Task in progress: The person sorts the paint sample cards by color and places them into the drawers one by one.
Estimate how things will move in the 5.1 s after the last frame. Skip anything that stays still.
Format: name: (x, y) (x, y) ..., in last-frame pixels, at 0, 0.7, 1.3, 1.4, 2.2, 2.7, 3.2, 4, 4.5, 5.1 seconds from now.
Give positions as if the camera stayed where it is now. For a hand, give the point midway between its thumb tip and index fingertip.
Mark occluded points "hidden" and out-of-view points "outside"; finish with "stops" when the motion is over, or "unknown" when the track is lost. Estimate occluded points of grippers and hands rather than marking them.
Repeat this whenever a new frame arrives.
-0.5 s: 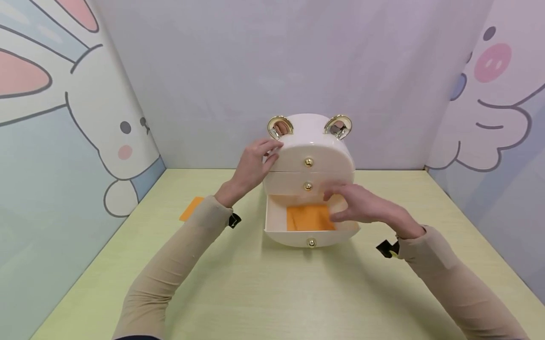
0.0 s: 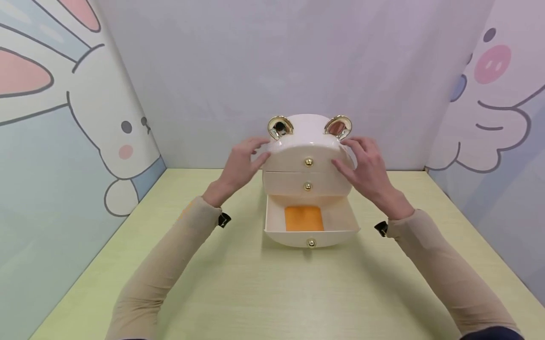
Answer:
orange paint sample card: (198, 209) (204, 211) (206, 211) (207, 211) (221, 200) (250, 208) (285, 211) (305, 218) stops
left hand: (269, 146) (204, 204) (204, 207) (203, 205) (222, 195) (253, 209) (285, 220) (298, 224) (322, 253) (318, 245)

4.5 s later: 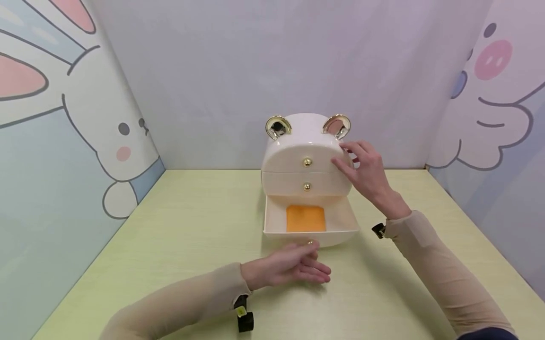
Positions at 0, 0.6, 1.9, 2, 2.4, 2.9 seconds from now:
orange paint sample card: (306, 219) (306, 219) (304, 201) (304, 200) (304, 198) hidden
cream curved drawer with gold knob: (310, 228) (309, 226) (307, 209) (307, 208) stops
left hand: (321, 254) (318, 246) (315, 221) (315, 219) (314, 214) (313, 210)

